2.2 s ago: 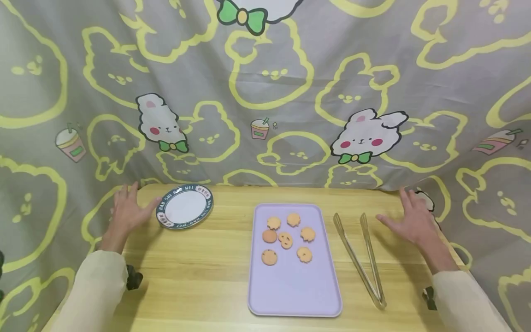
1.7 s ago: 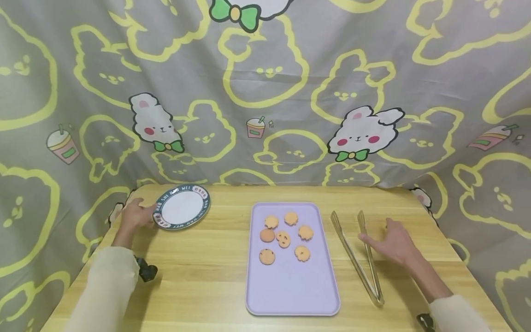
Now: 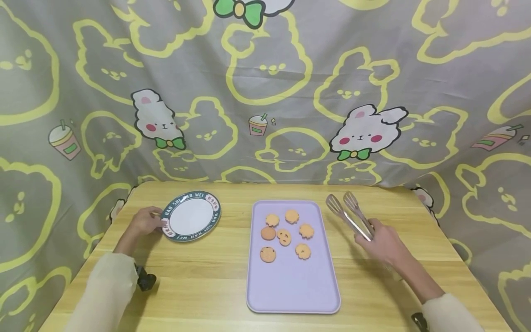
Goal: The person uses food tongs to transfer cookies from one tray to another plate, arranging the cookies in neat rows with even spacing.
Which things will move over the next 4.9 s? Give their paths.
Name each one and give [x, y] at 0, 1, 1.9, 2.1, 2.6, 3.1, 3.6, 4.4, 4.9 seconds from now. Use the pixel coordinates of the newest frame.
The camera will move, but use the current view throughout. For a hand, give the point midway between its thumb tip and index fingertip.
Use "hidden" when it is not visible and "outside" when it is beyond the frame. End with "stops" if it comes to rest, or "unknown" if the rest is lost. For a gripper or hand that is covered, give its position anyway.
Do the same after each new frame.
white plate with green lettered rim: [191, 217] [213, 239] stops
metal food tongs: [361, 228] [326, 222] [323, 226] [320, 223] [290, 214] [257, 230] [248, 239] [256, 225] [295, 219]
scalloped golden cookie: [292, 217] [292, 217] [289, 216] [286, 212] [263, 205] [224, 226] [213, 238] stops
left hand: [160, 219] [183, 236] stops
right hand: [364, 231] [331, 230] [328, 235] [325, 231] [298, 226] [266, 240] [254, 249] [263, 237] [302, 232]

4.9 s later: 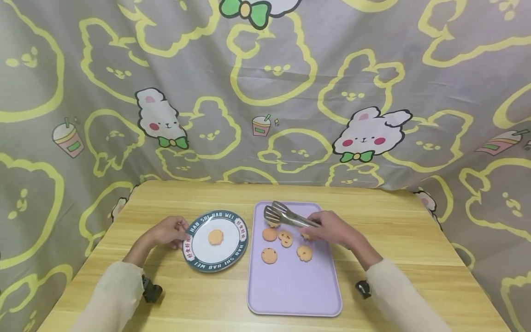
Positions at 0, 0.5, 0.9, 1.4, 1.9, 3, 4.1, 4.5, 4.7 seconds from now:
metal food tongs: [298, 220] [304, 227] [304, 228] [299, 221] [269, 216] [248, 223] [296, 229] [300, 234] [300, 235]
flower-shaped golden cookie: [274, 222] [274, 222] [271, 221] [269, 214] [244, 207] [219, 221] stops
right hand: [304, 233] [309, 239] [310, 238] [307, 232] [276, 225] [252, 234] [302, 239] [307, 243] [308, 245]

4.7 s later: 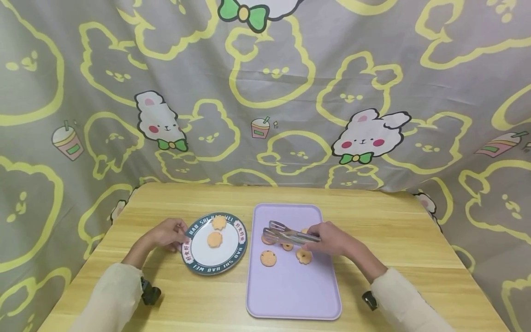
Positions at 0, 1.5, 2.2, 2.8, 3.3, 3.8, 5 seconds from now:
metal food tongs: [300, 237] [272, 229] [262, 232] [277, 226] [312, 234] [319, 242] [307, 237]
round brown cookie: [268, 237] [239, 230] [230, 235] stops
pretzel-shaped cookie: [286, 243] [286, 243] [286, 243] [286, 243] [286, 243] [286, 243] [273, 236]
right hand: [307, 247] [279, 241] [268, 243] [283, 239] [320, 245] [327, 254] [319, 250]

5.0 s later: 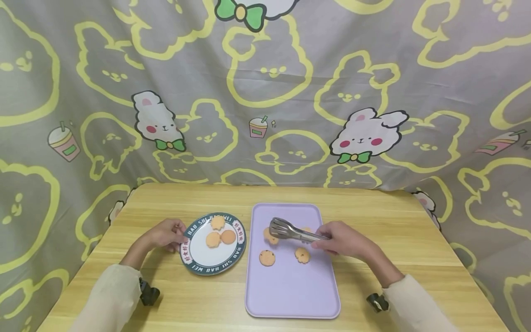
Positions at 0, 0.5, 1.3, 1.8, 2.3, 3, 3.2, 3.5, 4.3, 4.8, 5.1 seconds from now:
metal food tongs: [305, 236] [271, 237] [259, 248] [271, 237] [298, 247] [321, 243] [332, 239] [337, 239] [334, 238] [304, 219] [274, 211]
pretzel-shaped cookie: [271, 236] [238, 242] [220, 253] stops
scalloped golden cookie: [308, 233] [308, 233] [308, 233] [308, 233] [308, 233] [308, 233] [308, 233] [308, 233] [302, 229] [276, 213] [248, 205]
right hand: [317, 249] [282, 249] [268, 259] [281, 249] [308, 258] [329, 256] [339, 251] [344, 251] [345, 252] [313, 231] [283, 223]

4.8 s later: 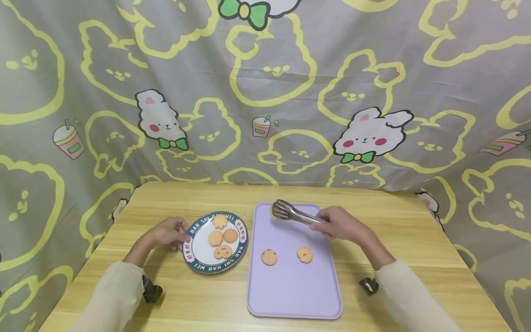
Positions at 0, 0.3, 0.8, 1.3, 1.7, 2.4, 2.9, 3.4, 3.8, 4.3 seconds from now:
metal food tongs: [306, 219] [277, 210] [238, 221] [232, 225] [231, 221] [282, 227] [329, 246] [338, 254] stops
scalloped golden cookie: [279, 212] [250, 205] [212, 218] [205, 226] stops
right hand: [316, 231] [285, 223] [249, 230] [239, 236] [239, 232] [291, 239] [338, 258] [349, 267] stops

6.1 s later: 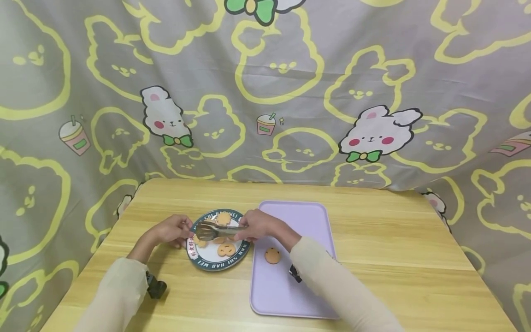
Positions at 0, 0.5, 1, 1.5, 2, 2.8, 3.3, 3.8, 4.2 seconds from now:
metal food tongs: [231, 231] [230, 228] [252, 218] [298, 234] [307, 252] [304, 256] [289, 239] [250, 242] [241, 245]
round chocolate chip cookie: [273, 255] [273, 255] [273, 255] [273, 255] [273, 255] [272, 253] [256, 239] [217, 247] [211, 254]
right hand: [240, 240] [239, 239] [261, 228] [309, 244] [318, 262] [317, 266] [301, 251] [259, 249] [250, 256]

